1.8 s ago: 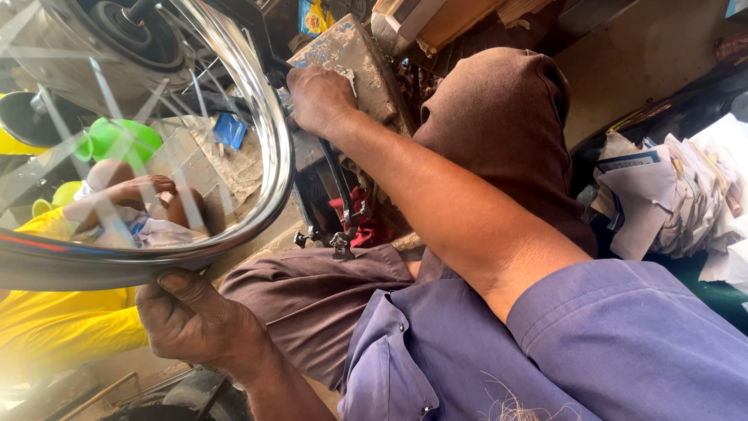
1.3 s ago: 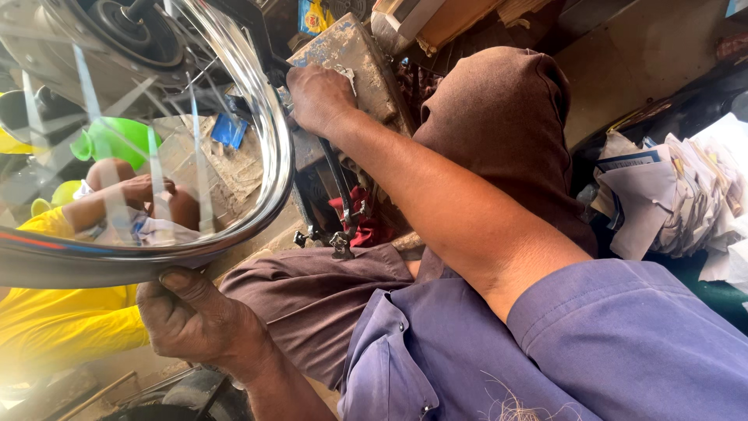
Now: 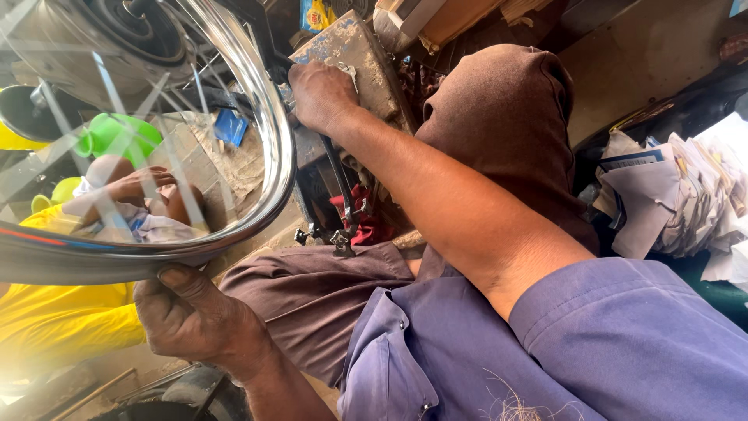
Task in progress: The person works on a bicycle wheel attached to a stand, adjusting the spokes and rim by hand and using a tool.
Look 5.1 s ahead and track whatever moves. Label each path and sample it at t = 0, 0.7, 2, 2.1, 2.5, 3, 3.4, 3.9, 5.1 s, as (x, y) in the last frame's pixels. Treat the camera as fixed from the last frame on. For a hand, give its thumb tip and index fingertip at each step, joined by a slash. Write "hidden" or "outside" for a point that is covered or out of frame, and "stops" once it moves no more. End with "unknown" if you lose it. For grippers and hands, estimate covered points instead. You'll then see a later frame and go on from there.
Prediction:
chrome spoked wheel: (129, 103) (130, 99) (136, 102) (137, 104) (134, 101) (130, 104) (134, 102) (134, 106) (116, 88)
left hand: (169, 269)/(179, 254) (261, 222)/(248, 213) (269, 217)/(259, 198) (259, 220)/(254, 202) (208, 252)/(222, 242) (186, 270)/(169, 245) (187, 247)/(183, 239) (256, 225)/(244, 214) (249, 132)/(275, 123)
right hand: (304, 98)/(305, 85) (307, 93)/(309, 88) (302, 99)/(307, 83) (304, 97)/(310, 85) (300, 101)/(309, 83) (302, 104)/(313, 88) (303, 104)/(313, 83) (310, 96)/(314, 86) (309, 109)/(290, 93)

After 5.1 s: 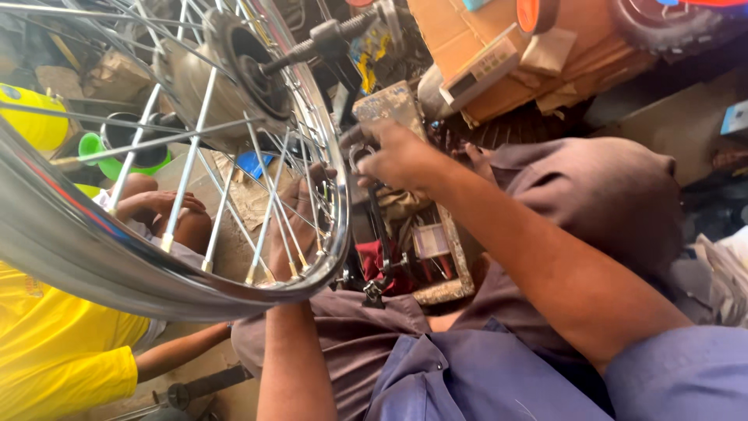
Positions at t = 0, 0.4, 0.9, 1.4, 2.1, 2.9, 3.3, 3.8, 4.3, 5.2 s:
chrome spoked wheel: (187, 123) (178, 135) (180, 145) (189, 145) (185, 144) (189, 156) (190, 158) (191, 157) (191, 161) (195, 165)
round metal spoke wrench: (361, 160) (343, 170) (333, 187) (331, 194) (332, 200) (342, 177) (338, 189) (331, 195) (350, 185) (335, 190)
left hand: (304, 182)/(326, 174) (306, 190)/(320, 182) (312, 185)/(314, 180) (315, 192)/(313, 184) (309, 200)/(307, 196) (309, 204)/(306, 194) stops
right hand: (361, 165)/(344, 147) (349, 169)/(344, 158) (341, 189)/(335, 172) (338, 195)/(336, 181) (340, 199)/(334, 186) (348, 177)/(332, 163) (346, 189)/(336, 176) (339, 200)/(319, 180) (341, 179)/(329, 178) (333, 188)/(319, 166)

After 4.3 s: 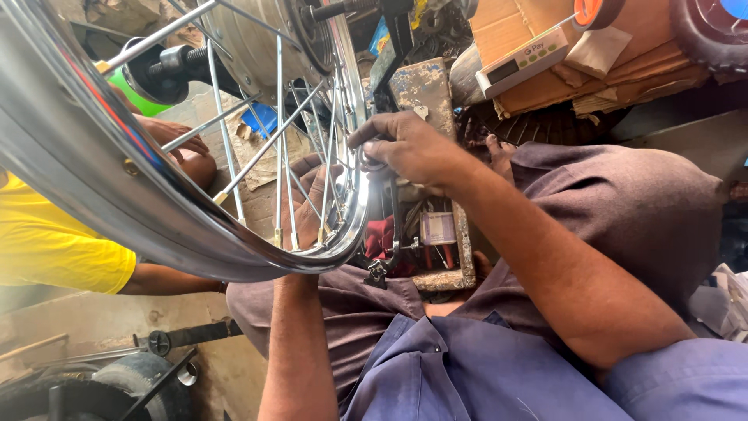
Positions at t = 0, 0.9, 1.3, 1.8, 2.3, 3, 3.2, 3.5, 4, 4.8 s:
chrome spoked wheel: (205, 101) (208, 106) (208, 107) (209, 106) (207, 108) (212, 110) (210, 109) (208, 121) (208, 115) (197, 113)
round metal spoke wrench: (370, 157) (355, 159) (343, 170) (345, 164) (351, 160) (347, 162) (345, 167) (344, 168) (343, 164) (352, 160)
left hand: (323, 168)/(322, 157) (322, 165)/(323, 154) (323, 163)/(321, 154) (324, 165)/(313, 140) (326, 163)/(316, 147) (326, 155)/(315, 156) (321, 160)/(315, 160) (326, 160)/(314, 166) (321, 164)/(315, 158) (326, 160)/(325, 147)
right hand: (363, 149)/(349, 145) (354, 156)/(341, 131) (354, 171)/(341, 151) (354, 163)/(350, 147) (359, 164)/(359, 149) (354, 168)/(352, 149) (351, 172)/(349, 145) (354, 167)/(346, 145) (353, 161)/(346, 144) (356, 161)/(350, 146)

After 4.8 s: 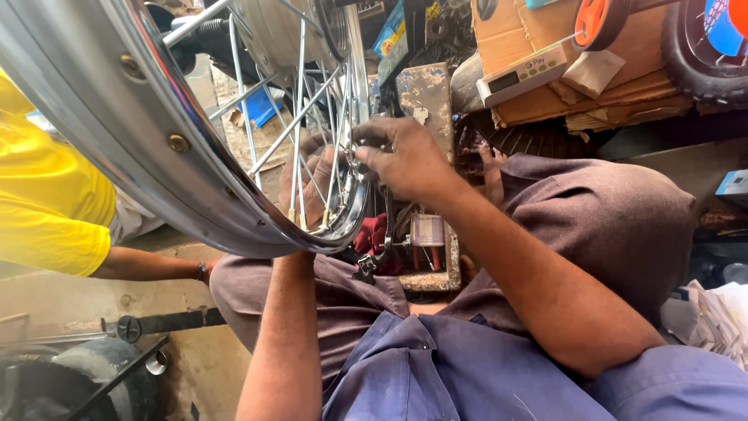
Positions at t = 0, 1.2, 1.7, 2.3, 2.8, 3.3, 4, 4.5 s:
chrome spoked wheel: (210, 94) (215, 90) (214, 92) (214, 94) (215, 88) (210, 85) (222, 86) (232, 85)
round metal spoke wrench: (355, 153) (359, 143) (342, 148) (352, 158) (347, 153) (334, 149) (337, 148) (340, 150)
left hand: (331, 150)/(329, 139) (319, 144)/(339, 140) (322, 146)/(334, 127) (347, 142)/(336, 142) (338, 163)/(329, 146) (326, 154)/(321, 143) (342, 160)/(334, 132) (338, 157)/(343, 144)
right hand: (359, 154)/(353, 140) (359, 145)/(359, 125) (347, 155)/(338, 127) (348, 151)/(351, 112) (352, 147)/(353, 138) (360, 134)/(362, 117) (357, 135)/(357, 127) (349, 135)/(353, 124)

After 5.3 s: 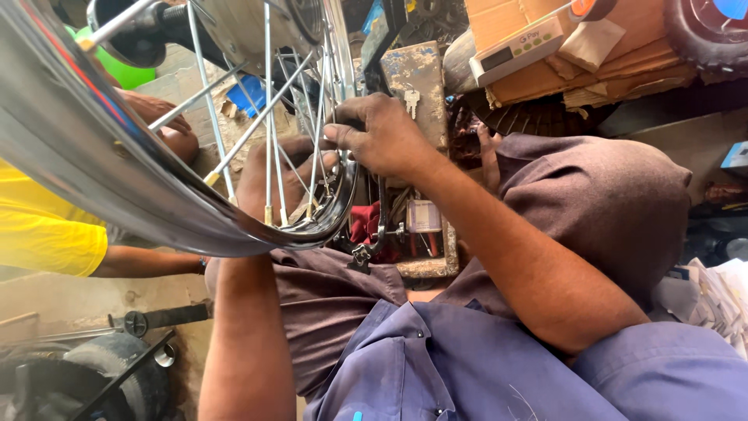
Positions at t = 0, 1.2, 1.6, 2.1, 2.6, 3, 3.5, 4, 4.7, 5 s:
chrome spoked wheel: (196, 91) (191, 91) (182, 85) (178, 77) (192, 40) (197, 34) (189, 25) (193, 34) (180, 65) (182, 73)
round metal spoke wrench: (331, 159) (324, 163) (299, 204) (326, 166) (321, 143) (312, 152) (318, 149) (323, 151) (337, 137) (330, 151)
left hand: (333, 162)/(329, 153) (305, 141)/(316, 129) (271, 206)/(302, 172) (323, 183)/(309, 166) (274, 150)/(291, 136) (286, 155)/(294, 131) (303, 157)/(313, 134) (304, 157)/(297, 130) (293, 144)/(306, 134) (303, 139)/(315, 131)
right hand: (330, 133)/(334, 130) (322, 165)/(323, 154) (340, 111)/(356, 129) (340, 166)/(327, 145) (320, 150)/(317, 122) (313, 162)/(312, 135) (328, 156)/(317, 130) (328, 160)/(316, 133) (339, 138)/(340, 120) (337, 157)/(341, 136)

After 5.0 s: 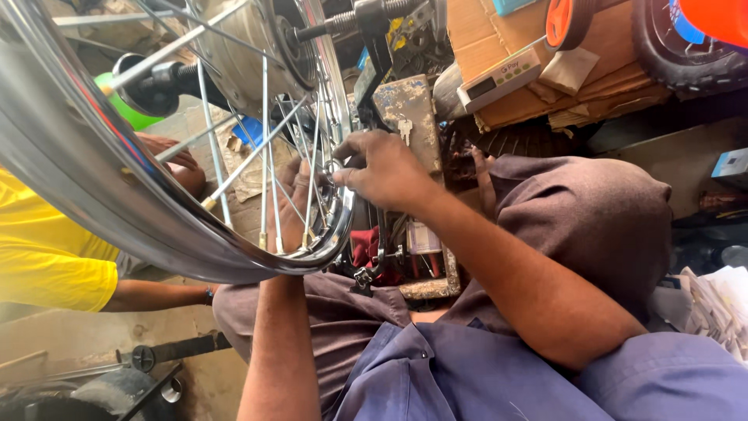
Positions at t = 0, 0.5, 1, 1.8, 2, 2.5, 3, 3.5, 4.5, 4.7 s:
chrome spoked wheel: (196, 108) (195, 103) (204, 94) (208, 88) (209, 86) (193, 100) stops
left hand: (305, 162)/(317, 155) (300, 163)/(314, 158) (302, 163)/(306, 160) (309, 163)/(302, 152) (309, 165)/(303, 158) (294, 163)/(307, 147) (319, 166)/(324, 155) (326, 168)/(316, 173) (321, 173)/(312, 162) (301, 162)/(308, 159)
right hand: (337, 178)/(341, 158) (335, 180)/(338, 166) (338, 173)/(334, 156) (340, 170)/(327, 155) (340, 168)/(329, 154) (331, 166)/(332, 144) (335, 176)/(324, 153) (348, 168)/(333, 137) (335, 168)/(330, 145) (342, 163)/(335, 146)

